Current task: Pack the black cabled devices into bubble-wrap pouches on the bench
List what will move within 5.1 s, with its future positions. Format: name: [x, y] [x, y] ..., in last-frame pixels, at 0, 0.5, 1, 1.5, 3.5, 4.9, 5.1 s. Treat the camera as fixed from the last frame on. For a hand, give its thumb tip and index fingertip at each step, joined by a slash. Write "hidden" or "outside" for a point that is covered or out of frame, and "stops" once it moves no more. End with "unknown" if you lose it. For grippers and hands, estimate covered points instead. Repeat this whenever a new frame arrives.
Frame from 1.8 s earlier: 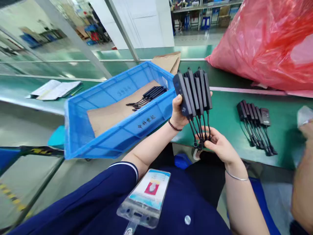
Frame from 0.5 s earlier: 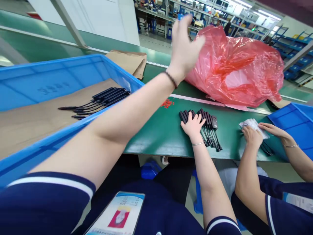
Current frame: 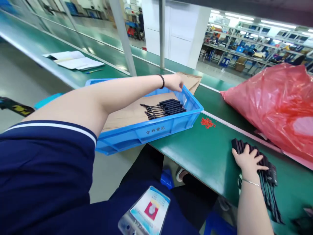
bunch of black cabled devices: [169, 103] [172, 103] [174, 98] [220, 24] [217, 126] [209, 104] [205, 100]
large blue plastic crate: [144, 117] [134, 113] stops
left hand: [181, 92]/[182, 90] [180, 95]/[179, 92] [178, 97]/[176, 93] [225, 23]/[225, 27] unknown
right hand: [233, 147]/[247, 145] [231, 142]/[249, 132] [221, 149]/[233, 140] [228, 140]/[228, 130] [201, 160]/[195, 162] [199, 167]/[198, 152] [198, 168]/[199, 156]

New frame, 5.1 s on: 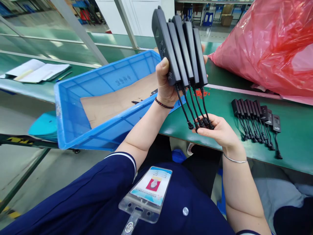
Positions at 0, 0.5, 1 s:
bunch of black cabled devices: [181, 52] [171, 50] [188, 66]
left hand: [161, 54]/[192, 35] [150, 50]/[180, 38] [183, 66]/[197, 56]
right hand: [196, 132]/[195, 122] [205, 120]/[199, 122] [213, 114]/[214, 104]

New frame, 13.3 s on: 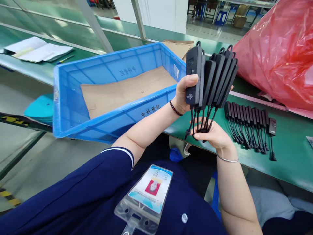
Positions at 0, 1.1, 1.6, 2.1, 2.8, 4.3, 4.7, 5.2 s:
bunch of black cabled devices: [210, 78] [193, 67] [190, 83] [196, 79] [210, 106] [219, 112] stops
brown cardboard divider sheet: [126, 93] [126, 93] [126, 93] [126, 93] [126, 93] [141, 102] [133, 97] [130, 90]
right hand: [193, 136]/[192, 120] [202, 127]/[205, 123] [199, 133]/[200, 129] [207, 133]/[204, 128] [205, 113]/[222, 102] [212, 122]/[231, 110] [191, 115]/[201, 101] [202, 126]/[210, 114]

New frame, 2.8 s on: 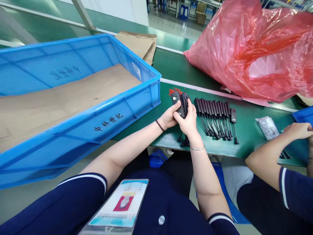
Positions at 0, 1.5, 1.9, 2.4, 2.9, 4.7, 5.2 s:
bunch of black cabled devices: [180, 104] [188, 108] stops
large blue plastic crate: [73, 104] [73, 104] [73, 104] [73, 104] [73, 104] hidden [41, 105]
brown cardboard divider sheet: [68, 104] [103, 113] [90, 108] [82, 102] [78, 95] [125, 35] [125, 35]
left hand: [182, 101]/[188, 103] [142, 99]/[147, 95] [115, 118]/[129, 96] [110, 113]/[114, 113] [73, 80]/[79, 79] unknown
right hand: [174, 113]/[190, 99] [183, 121]/[199, 106] [161, 118]/[169, 101] [174, 127]/[180, 113] [176, 127]/[182, 115] unknown

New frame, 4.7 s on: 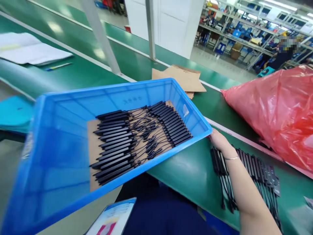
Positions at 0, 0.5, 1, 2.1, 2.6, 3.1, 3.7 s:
pinch of small red pieces: hidden hidden [208, 133] [222, 134] [226, 136] [194, 93] [143, 100]

